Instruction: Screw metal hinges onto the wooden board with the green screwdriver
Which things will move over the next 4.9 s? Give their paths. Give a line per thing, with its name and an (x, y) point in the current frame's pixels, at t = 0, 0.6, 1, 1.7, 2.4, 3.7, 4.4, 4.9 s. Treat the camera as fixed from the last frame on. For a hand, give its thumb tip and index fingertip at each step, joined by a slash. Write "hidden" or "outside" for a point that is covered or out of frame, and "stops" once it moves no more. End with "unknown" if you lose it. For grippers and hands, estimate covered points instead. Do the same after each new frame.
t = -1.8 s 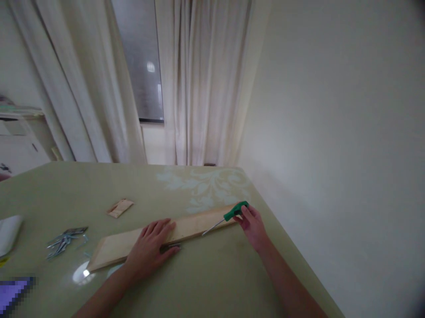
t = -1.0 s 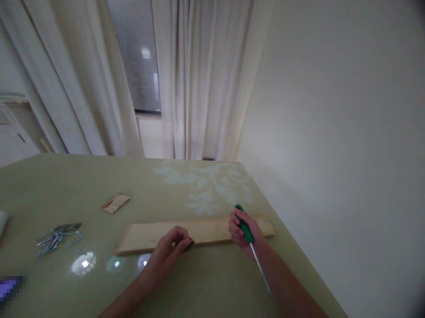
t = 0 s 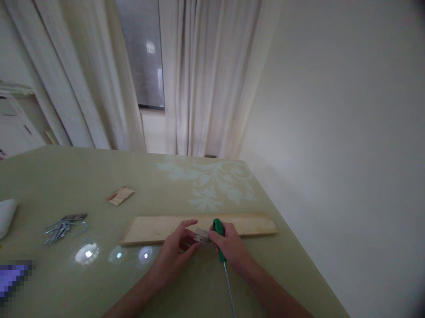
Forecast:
wooden board: (201, 225) (201, 225) (200, 227) (163, 217) (157, 229) (158, 232) (158, 230) (155, 237)
green screwdriver: (222, 254) (221, 250) (219, 250) (213, 225) (173, 214) (143, 218) (131, 219) (131, 230)
small metal hinge: (202, 236) (204, 237) (204, 236) (172, 220) (147, 216) (130, 210) stops
bunch of metal hinges and screws: (64, 227) (64, 227) (64, 227) (64, 227) (64, 227) (65, 226) (89, 223) (92, 224)
left hand: (200, 243)/(199, 227) (194, 238)/(200, 230) (191, 240)/(200, 233) (159, 226)/(174, 215) (148, 212)/(150, 215) (89, 209)/(62, 219) (97, 218)/(96, 213) (85, 237)/(97, 225)
right hand: (208, 233)/(210, 237) (206, 237)/(212, 239) (208, 234)/(211, 235) (203, 211)/(206, 205) (180, 196)/(184, 198) (159, 200)/(164, 200) (134, 221)/(137, 210) (150, 248)/(151, 225)

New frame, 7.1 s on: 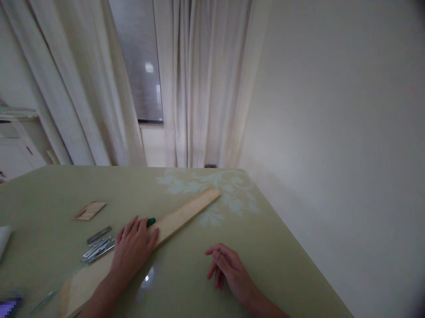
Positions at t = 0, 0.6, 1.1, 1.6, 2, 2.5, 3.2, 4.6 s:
wooden board: (148, 241) (148, 241) (148, 249) (205, 257) (201, 246) stops
green screwdriver: (147, 223) (188, 260) (291, 256) (297, 250) (275, 247) (275, 250) (273, 257) (275, 237)
small metal hinge: (128, 231) (128, 231) (128, 231) (128, 231) (128, 231) (128, 231) (128, 234) (221, 222)
left hand: (154, 229)/(151, 221) (195, 246)/(200, 231) (186, 230)/(177, 210) (227, 263)/(225, 239) (219, 261)/(222, 237) (120, 228)/(117, 228) (128, 231)/(123, 234) (214, 220)/(216, 219)
right hand: (215, 250)/(206, 256) (208, 267)/(208, 240) (253, 221)/(248, 221) (266, 217)/(268, 223) (251, 220)/(255, 220) (250, 221)/(252, 223) (249, 224)/(250, 228) (227, 220)/(228, 226)

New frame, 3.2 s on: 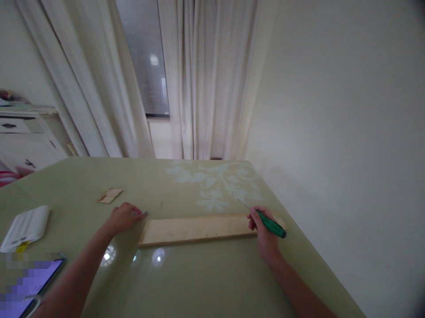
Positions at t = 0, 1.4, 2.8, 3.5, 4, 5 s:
green screwdriver: (266, 222) (258, 209) (229, 257) stops
small metal hinge: (143, 215) (224, 200) (215, 241) (213, 232) stops
left hand: (142, 213)/(138, 216) (219, 200)/(221, 200) (211, 244)/(215, 245) (207, 237)/(210, 235) (202, 241)/(206, 240) (202, 242)/(206, 242)
right hand: (251, 209)/(252, 213) (230, 199)/(231, 206) (216, 244)/(216, 247) (217, 243)/(215, 236) (220, 243)/(216, 239) (221, 242)/(217, 239)

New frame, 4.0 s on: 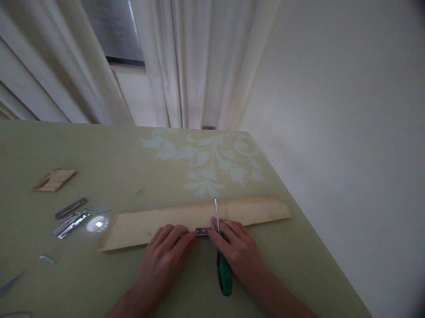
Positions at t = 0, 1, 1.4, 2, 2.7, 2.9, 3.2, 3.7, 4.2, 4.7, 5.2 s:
green screwdriver: (222, 257) (223, 257) (224, 257) (224, 256) (224, 256) (224, 256) (223, 256) (217, 256) (214, 249) (216, 247) (217, 247)
left hand: (191, 238)/(196, 235) (191, 239)/(196, 237) (192, 240)/(196, 238) (192, 240)/(196, 238) (191, 240)/(196, 238) (191, 241)/(196, 238) (192, 240)/(196, 235) (193, 236)/(197, 231) (123, 204)/(125, 206) (100, 204)/(106, 208) (197, 220)/(197, 217)

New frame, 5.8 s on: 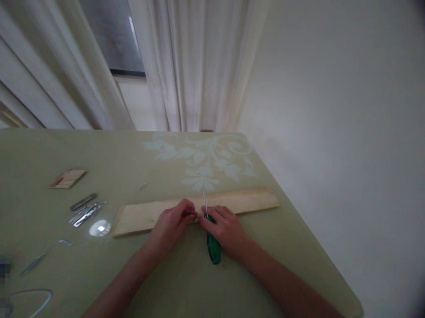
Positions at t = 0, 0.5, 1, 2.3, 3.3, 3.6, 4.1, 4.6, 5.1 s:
green screwdriver: (211, 234) (210, 235) (253, 205) (203, 191) (190, 200) (195, 202) (198, 199) (195, 194) (196, 194)
left hand: (193, 215)/(193, 215) (196, 215)/(197, 214) (195, 215)/(196, 216) (196, 214)/(198, 218) (199, 215)/(198, 217) (199, 222)/(196, 221) (196, 220)/(196, 219) (197, 221)/(195, 219) (198, 214)/(199, 216)
right hand: (203, 224)/(198, 217) (202, 227)/(199, 219) (230, 197)/(237, 197) (183, 196)/(199, 189) (189, 196)/(189, 189) (196, 201)/(193, 191) (198, 206)/(195, 182) (194, 202)/(192, 182) (188, 205)/(201, 189)

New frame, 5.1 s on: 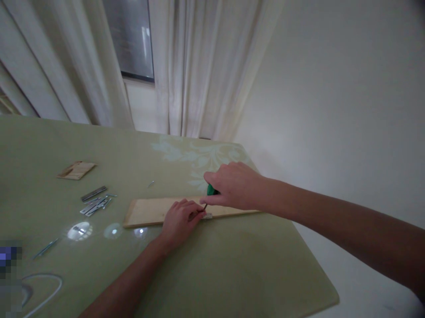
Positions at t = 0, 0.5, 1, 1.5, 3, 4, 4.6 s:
green screwdriver: (211, 191) (208, 194) (208, 195) (207, 194) (211, 201) stops
right hand: (204, 199)/(213, 187) (203, 198)/(214, 185) (202, 196)/(210, 184) (206, 197)/(201, 187) (201, 190)/(206, 185) (204, 187)/(208, 184) (203, 199)/(198, 187)

